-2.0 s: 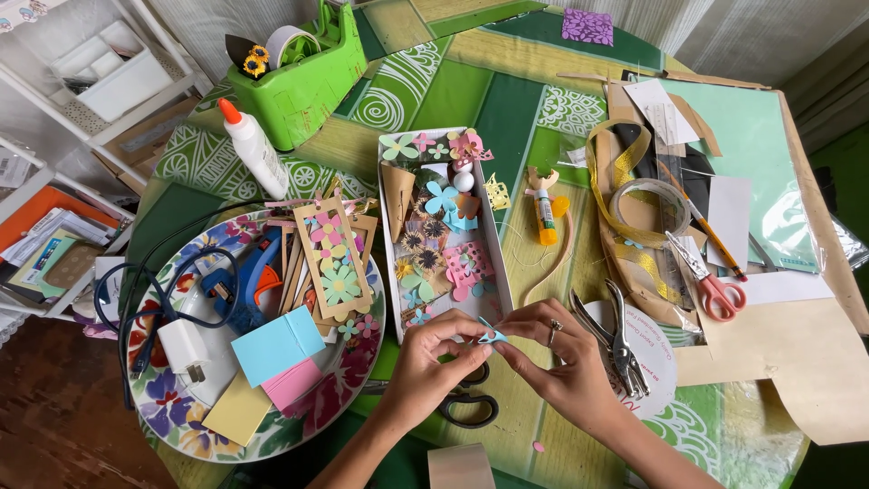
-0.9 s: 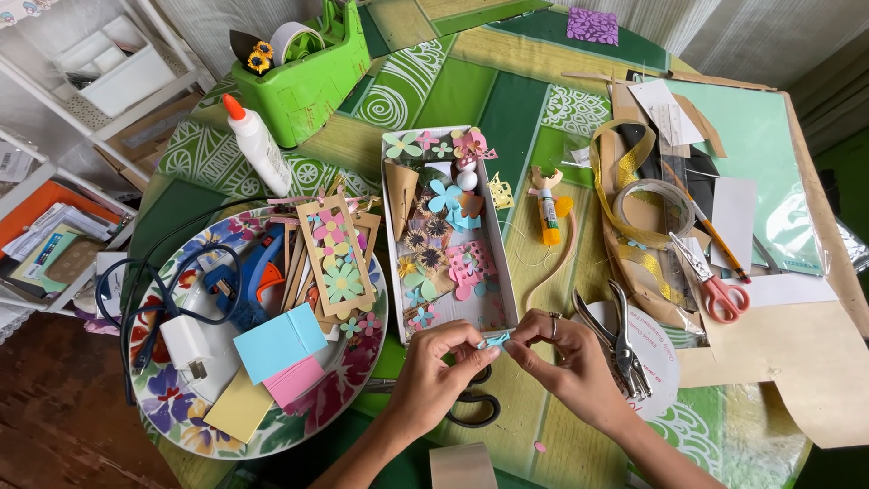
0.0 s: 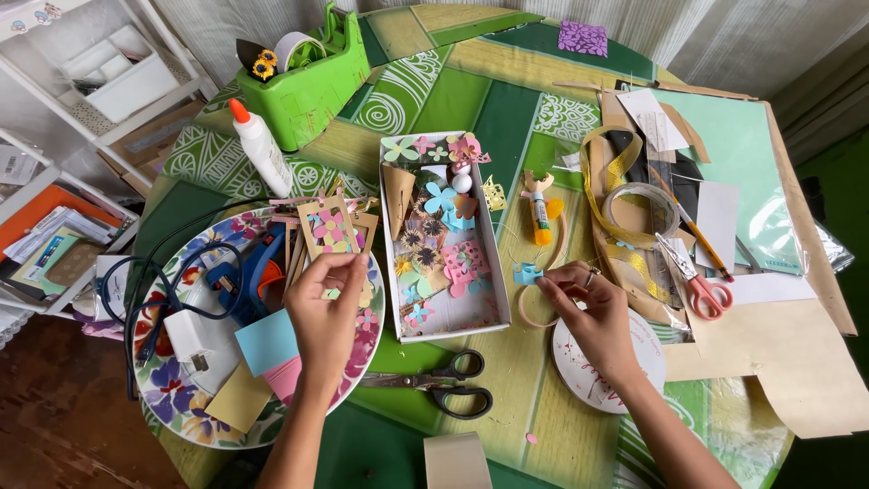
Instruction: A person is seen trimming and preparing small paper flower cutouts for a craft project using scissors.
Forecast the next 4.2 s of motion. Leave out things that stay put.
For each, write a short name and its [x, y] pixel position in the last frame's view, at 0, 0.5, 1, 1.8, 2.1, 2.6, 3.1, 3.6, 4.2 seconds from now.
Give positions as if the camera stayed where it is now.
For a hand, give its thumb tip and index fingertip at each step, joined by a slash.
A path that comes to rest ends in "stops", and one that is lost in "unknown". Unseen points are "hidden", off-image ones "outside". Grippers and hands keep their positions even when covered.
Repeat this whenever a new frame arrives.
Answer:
small blue paper cutout: [527, 274] [486, 288] [426, 247] stops
pale green paper flower: hidden hidden hidden hidden hidden [461, 310] [475, 340] [471, 342] [469, 333]
pink lattice paper cutout: [464, 261] [464, 261] [459, 269] [454, 228] stops
left hand: [364, 259]/[367, 260] [322, 243]/[321, 243] [329, 250]/[329, 248] [344, 252]/[346, 250] [359, 256]/[361, 258] [449, 311]/[455, 306] [468, 345]/[462, 344] [465, 347]/[460, 349] [469, 335]/[470, 327]
right hand: [538, 283]/[538, 285] [504, 295]/[505, 292] [453, 288]/[447, 253] [475, 254]/[478, 246] [468, 257]/[483, 256] [465, 319]/[458, 304] [488, 349]/[496, 350] [482, 351]/[484, 347] [482, 345]/[476, 337]

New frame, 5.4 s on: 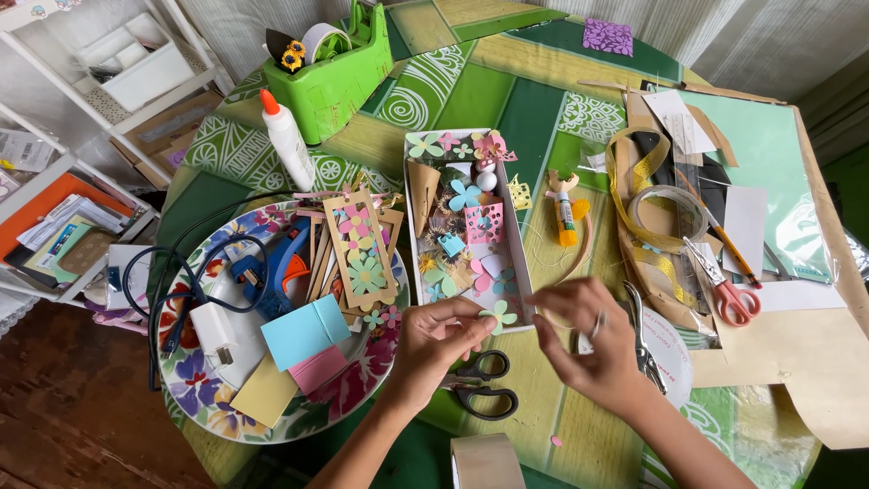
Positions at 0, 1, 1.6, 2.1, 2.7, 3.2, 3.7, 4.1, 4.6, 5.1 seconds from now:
pale green paper flower: [498, 316] [498, 323] [450, 284] [450, 285] hidden hidden hidden hidden hidden hidden
blue and green note paper stack: [304, 331] [304, 331] [322, 323] [311, 303] [263, 305] [249, 299] [373, 301] [448, 337] [463, 348] [489, 311]
left hand: [491, 325]/[496, 326] [495, 332]/[498, 331] [318, 290]/[314, 274] [319, 325]/[316, 275] [251, 296]/[256, 254] [233, 278]/[252, 245] [337, 273]/[386, 234] [421, 296]/[472, 267] [487, 380]/[495, 301] [460, 323]/[471, 331]
right hand: [537, 317]/[529, 306] [504, 334]/[501, 326] [457, 310]/[467, 302] [451, 299]/[443, 282] [364, 333]/[343, 324] [344, 314]/[324, 297] [388, 358]/[395, 340] [462, 384]/[468, 357] [491, 385]/[500, 378] [536, 318]/[535, 313]

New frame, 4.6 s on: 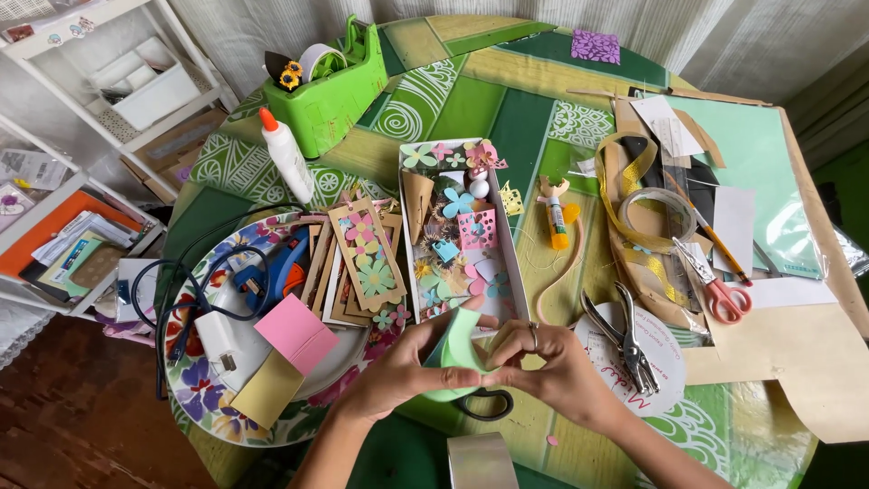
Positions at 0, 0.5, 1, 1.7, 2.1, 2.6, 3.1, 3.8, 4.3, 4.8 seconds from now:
black-handled scissors: [475, 399] [475, 399] [454, 387] [499, 356] [508, 340] [517, 337] [511, 335] [505, 335] [500, 338] [465, 399]
blue and green note paper stack: [458, 350] [485, 314] [443, 310] [378, 280] [405, 292] [408, 306] [410, 310] [422, 319] [434, 318] [316, 325]
left hand: [476, 378]/[486, 303] [453, 326]/[463, 333] [430, 307]/[425, 334] [357, 282]/[359, 272] [401, 294]/[379, 272] [405, 307]/[401, 276] [409, 310]/[417, 300] [421, 319]/[435, 316] [429, 331]/[446, 306] [296, 334]/[282, 317]
right hand: [483, 384]/[491, 378] [526, 319]/[524, 314] [483, 394]/[489, 384] [529, 380]/[523, 386] [535, 352]/[506, 386] [542, 349]/[520, 379] [540, 342]/[548, 374] [531, 350]/[525, 374] [525, 343]/[553, 379] [485, 412]/[507, 408]

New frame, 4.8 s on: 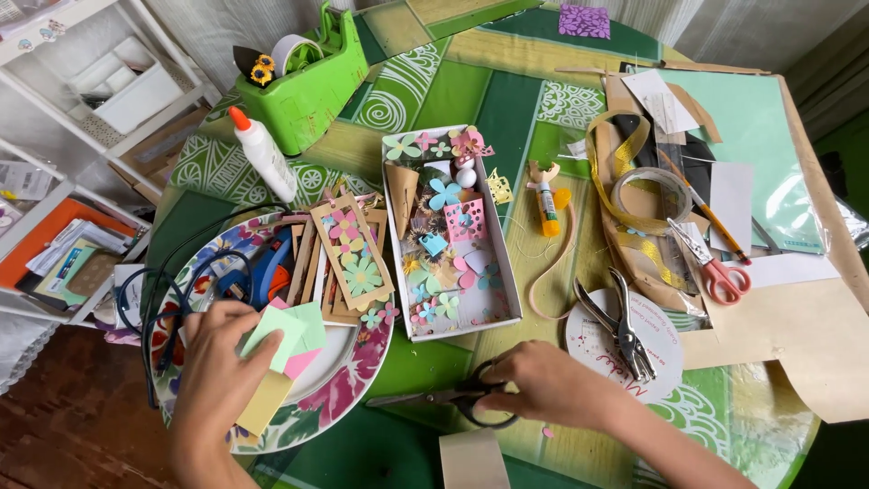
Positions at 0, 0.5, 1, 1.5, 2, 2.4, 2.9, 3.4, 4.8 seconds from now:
blue and green note paper stack: [301, 327] [285, 334] stops
small mint green paper piece: [272, 338] [411, 288] [483, 292] [482, 307] [489, 307] [490, 323] [491, 327] [488, 324] [493, 340]
left hand: [280, 338]/[266, 321] [412, 295]/[396, 324] [493, 298]/[492, 291] [465, 303]/[477, 287] [477, 306]/[481, 312] [489, 318]/[492, 319] [485, 315]/[497, 325] [491, 316]/[495, 323] [479, 322]/[493, 322]
right hand: [475, 408]/[498, 402] [477, 391]/[478, 389] [519, 302]/[501, 285] [500, 298]/[487, 281] [536, 302]/[503, 277] [503, 316]/[496, 316] [506, 317]/[501, 318] [499, 325]/[496, 320] [506, 321]/[493, 327]

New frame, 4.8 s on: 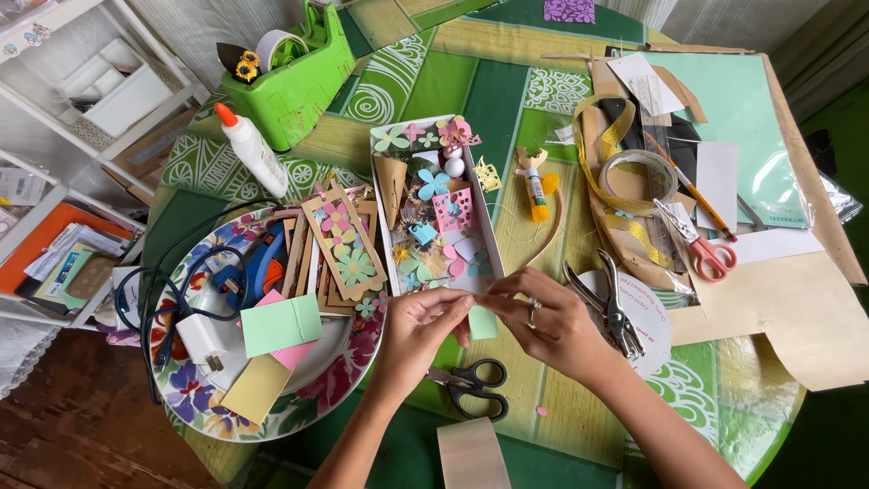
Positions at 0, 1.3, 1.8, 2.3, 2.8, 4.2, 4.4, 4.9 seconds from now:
black-handled scissors: [460, 383] [460, 383] [460, 383] [460, 383] [452, 383] [455, 351] [457, 358] [461, 360]
small mint green paper piece: [481, 319] [505, 304] [488, 284] [496, 286] [412, 251] [419, 269] [425, 276] [430, 282]
left hand: [467, 303]/[481, 303] [492, 324]/[493, 322] [467, 297]/[475, 303] [481, 309]/[485, 314] [413, 279]/[416, 284] [416, 307]/[416, 309] [424, 311]/[429, 315] [433, 317]/[433, 325]
right hand: [492, 301]/[479, 306] [497, 297]/[489, 295] [485, 314]/[474, 298] [492, 319]/[496, 318] [484, 414]/[494, 388] [455, 385]/[435, 367] [456, 388]/[428, 367] [456, 388]/[429, 361]

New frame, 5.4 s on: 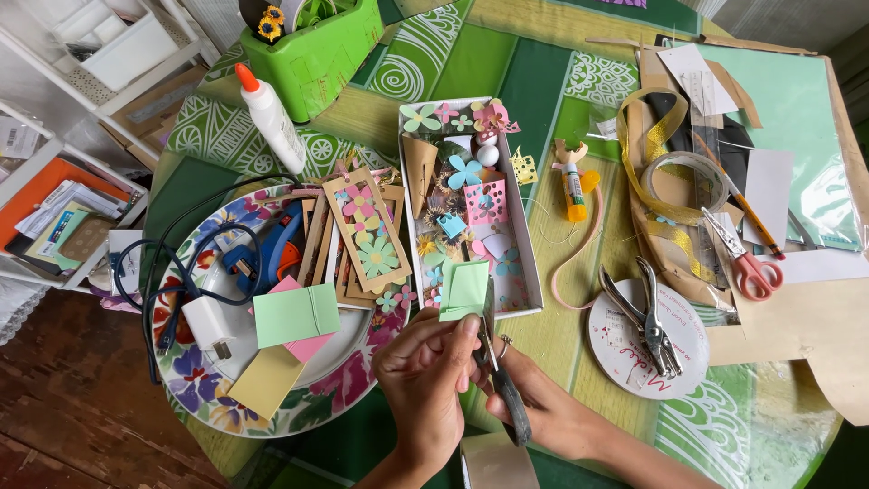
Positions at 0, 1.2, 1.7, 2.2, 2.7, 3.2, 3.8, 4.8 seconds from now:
black-handled scissors: [496, 368] [505, 363] [507, 355] [500, 359] [503, 358] [507, 348] stops
small mint green paper piece: [464, 289] [474, 285] [490, 275] [483, 281] [482, 291] [505, 281] [494, 313] [492, 315]
left hand: [472, 325]/[478, 349] [468, 320]/[467, 329] [477, 320]/[485, 313] [477, 318]/[478, 325] [469, 327]/[468, 333] [486, 326]/[480, 311] [465, 326]/[467, 333] [468, 323]/[470, 322]
right hand: [489, 400]/[466, 376] [498, 395]/[485, 376] [494, 385]/[481, 360] [491, 388]/[465, 353] [501, 394]/[479, 367] [502, 380]/[480, 358] [505, 384]/[491, 366] [507, 383]/[498, 368]

